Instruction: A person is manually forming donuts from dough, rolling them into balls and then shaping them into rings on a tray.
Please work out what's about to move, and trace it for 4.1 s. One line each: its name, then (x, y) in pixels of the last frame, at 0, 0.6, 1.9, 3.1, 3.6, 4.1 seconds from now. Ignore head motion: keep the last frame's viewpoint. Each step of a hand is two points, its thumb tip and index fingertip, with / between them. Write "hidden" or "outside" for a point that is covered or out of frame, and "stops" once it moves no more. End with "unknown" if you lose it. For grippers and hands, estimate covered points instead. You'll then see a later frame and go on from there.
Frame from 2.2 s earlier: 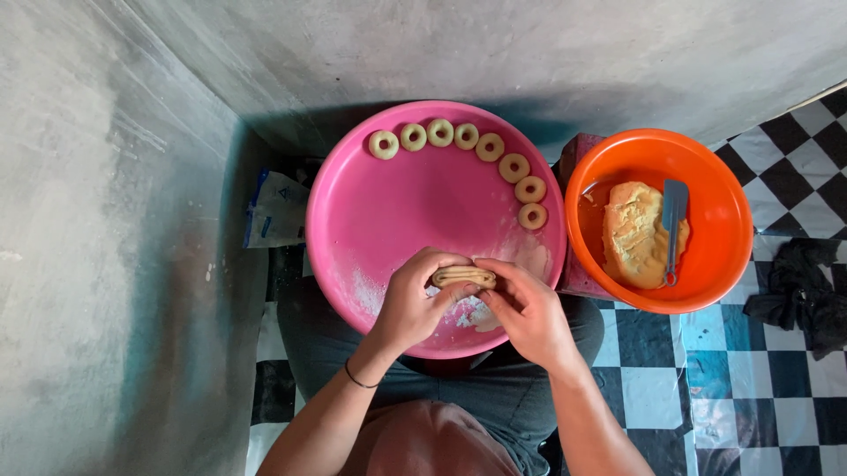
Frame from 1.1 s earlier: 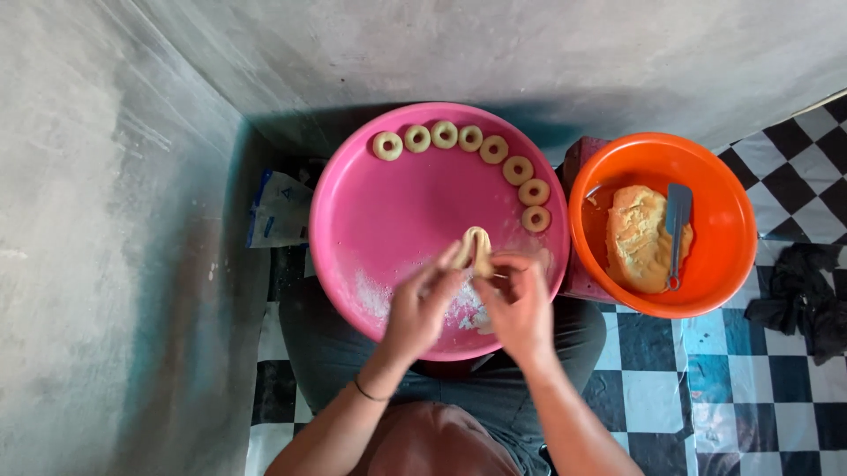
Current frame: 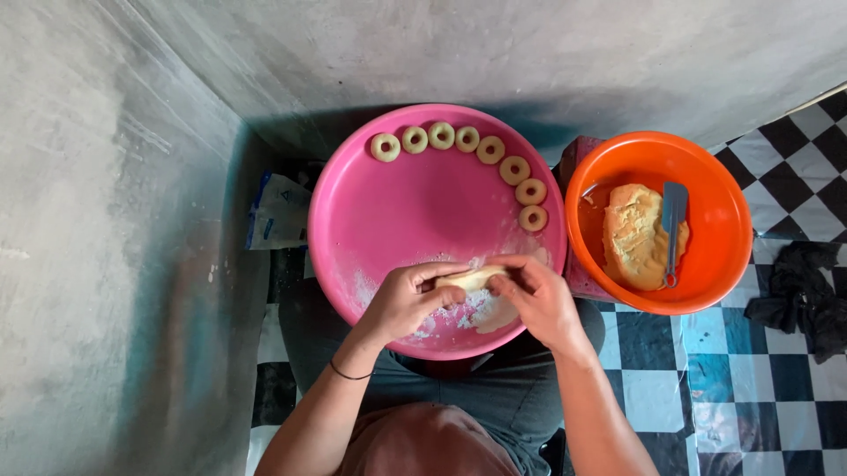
small piece of dough: (470, 279) (468, 251) (470, 280) (402, 286) hidden hidden
left hand: (460, 291)/(465, 269) (429, 262)/(432, 235) (456, 290)/(460, 268) (387, 228)/(413, 220) (401, 255)/(439, 224) (380, 241)/(441, 222)
right hand: (492, 279)/(488, 258) (505, 269)/(515, 254) (502, 287)/(503, 265) (441, 308)/(437, 268) (406, 302)/(418, 230) (396, 336)/(405, 278)

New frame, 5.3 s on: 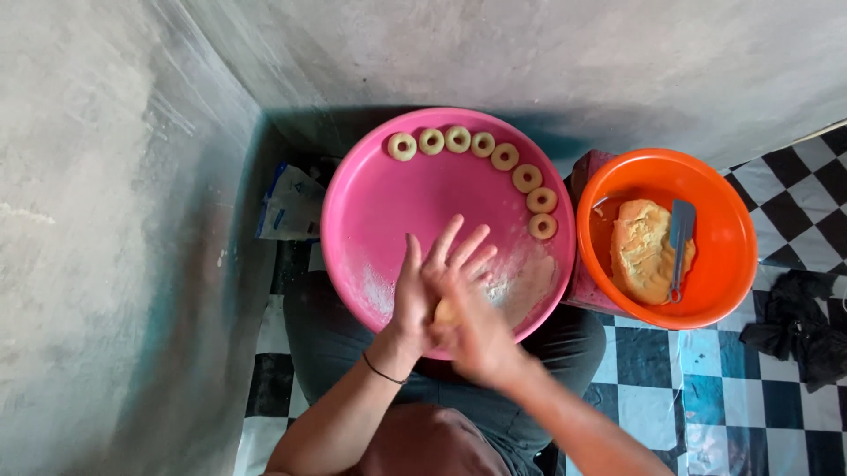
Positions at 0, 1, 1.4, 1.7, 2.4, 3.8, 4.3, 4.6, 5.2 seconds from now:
small piece of dough: (446, 312) (459, 290) (445, 289) (445, 291) (444, 291) (455, 295) (444, 308) (447, 313) (455, 295)
left hand: (414, 237)/(466, 223) (441, 245)/(476, 223) (429, 240)/(477, 220) (423, 239)/(473, 221) (423, 237)/(477, 217) (407, 228)/(467, 206) (410, 230)/(470, 209) (412, 231)/(471, 210) (413, 230)/(478, 215)
right hand: (429, 320)/(448, 263) (460, 308)/(474, 243) (449, 337)/(447, 288) (450, 335)/(449, 285) (443, 338)/(442, 281) (432, 310)/(446, 253) (420, 324)/(440, 269) (425, 330)/(443, 270) (431, 310)/(463, 248)

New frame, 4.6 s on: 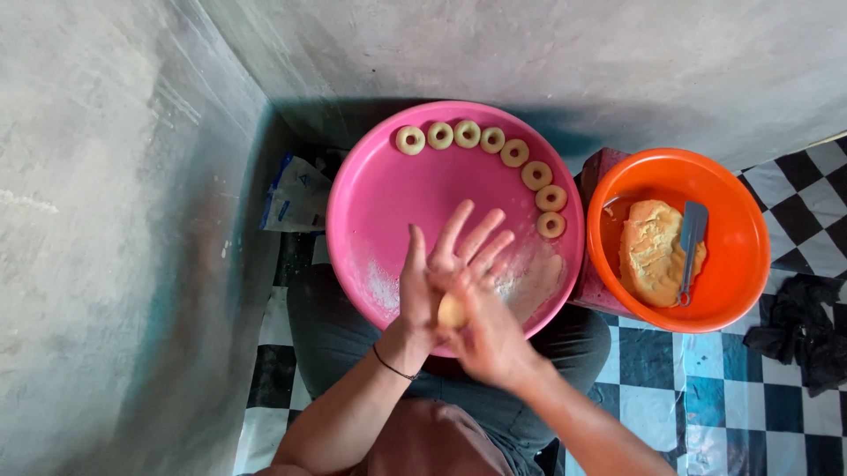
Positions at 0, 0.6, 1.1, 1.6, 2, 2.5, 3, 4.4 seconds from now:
small piece of dough: (453, 311) (461, 293) (455, 305) (454, 315) (467, 297) (457, 302) (452, 300) (484, 305)
left hand: (418, 227)/(478, 207) (419, 226)/(486, 212) (416, 229)/(479, 212) (418, 228)/(481, 211) (425, 237)/(487, 222) (427, 233)/(488, 219) (442, 237)/(489, 220) (458, 254)/(506, 230)
right hand: (429, 327)/(449, 267) (436, 307)/(470, 245) (432, 322)/(454, 265) (427, 327)/(451, 264) (438, 311)/(456, 249) (436, 323)/(448, 260) (429, 327)/(443, 254) (456, 318)/(472, 249)

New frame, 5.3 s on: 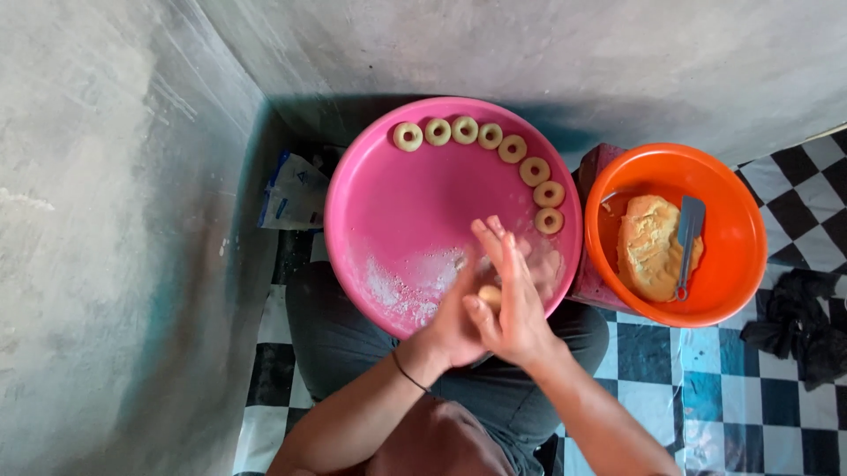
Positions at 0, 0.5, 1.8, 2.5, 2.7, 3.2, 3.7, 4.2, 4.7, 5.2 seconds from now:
small piece of dough: (490, 297) (480, 311) (479, 280) (469, 279) (475, 288) (462, 310) (475, 310) (480, 287) (469, 282) (465, 272)
left hand: (478, 292)/(504, 230) (461, 239)/(518, 238) (459, 226)/(505, 210) (454, 230)/(497, 216) (460, 231)/(508, 213) (438, 234)/(500, 215) (450, 234)/(516, 230) (448, 229)/(506, 217) (427, 223)/(486, 205) (440, 229)/(493, 212)
right hand: (460, 308)/(478, 246) (454, 324)/(473, 263) (475, 304)/(477, 260) (471, 299)/(481, 258) (474, 311)/(500, 255) (436, 313)/(450, 262) (437, 322)/(474, 254) (450, 295)/(469, 236) (454, 306)/(468, 258) (471, 322)/(480, 274)

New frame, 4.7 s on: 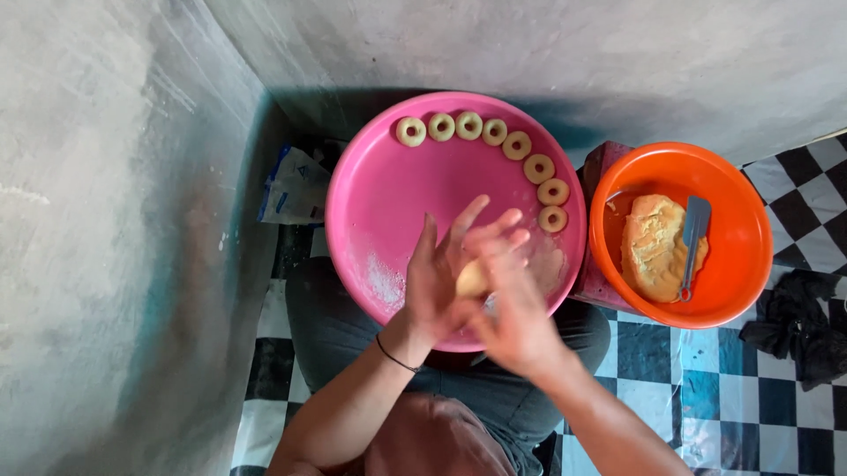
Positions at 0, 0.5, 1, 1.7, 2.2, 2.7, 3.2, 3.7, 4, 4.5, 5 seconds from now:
small piece of dough: (472, 279) (468, 270) (474, 275) (462, 276) (477, 295) (462, 304) (472, 298) (478, 295) (478, 300) (486, 292) (487, 282)
left hand: (430, 218)/(491, 201) (444, 225)/(498, 209) (455, 224)/(508, 209) (429, 217)/(477, 202) (422, 228)/(487, 202) (425, 222)/(486, 199) (437, 227)/(507, 220) (444, 231)/(506, 214) (448, 233)/(518, 228) (444, 222)/(508, 215) (437, 227)/(505, 214)
right hand: (456, 303)/(472, 255) (473, 320)/(484, 271) (469, 312)/(472, 266) (473, 308)/(479, 281) (448, 303)/(460, 249) (433, 314)/(454, 253) (432, 310)/(472, 249) (450, 307)/(466, 251) (445, 310)/(472, 252) (448, 302)/(467, 243) (462, 284)/(492, 227)

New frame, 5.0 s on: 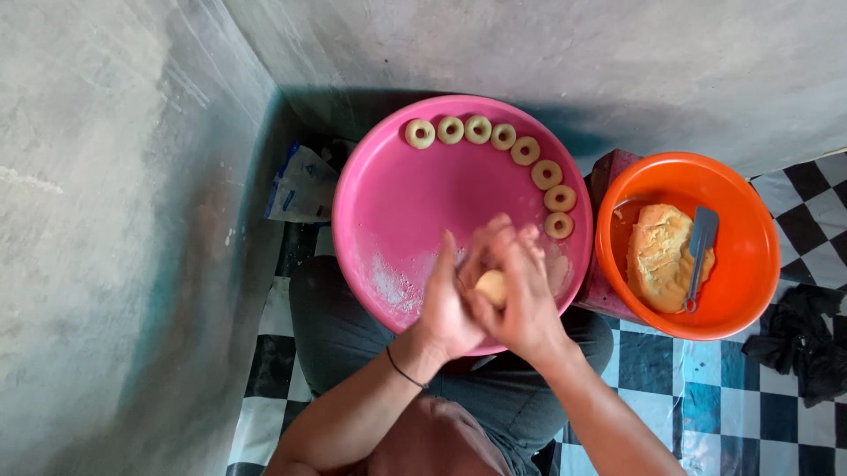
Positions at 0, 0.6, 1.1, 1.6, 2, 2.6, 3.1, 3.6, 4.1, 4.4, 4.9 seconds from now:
small piece of dough: (492, 287) (482, 280) (476, 279) (453, 310) (473, 295) (485, 290) (476, 296) (479, 293) (491, 295) (472, 284) (468, 282)
left hand: (443, 231)/(512, 219) (439, 220)/(496, 206) (447, 224)/(500, 211) (423, 221)/(488, 197) (428, 228)/(491, 204) (440, 228)/(507, 210) (434, 227)/(501, 207) (445, 224)/(509, 206) (451, 219)/(515, 215) (429, 224)/(493, 205) (432, 225)/(490, 207)
right hand: (468, 289)/(499, 232) (500, 289)/(532, 234) (459, 295)/(475, 271) (448, 334)/(435, 287) (449, 304)/(478, 251) (454, 293)/(483, 239) (447, 308)/(476, 257) (455, 301)/(480, 250) (455, 305)/(484, 247) (483, 308)/(504, 258) (468, 320)/(472, 277)

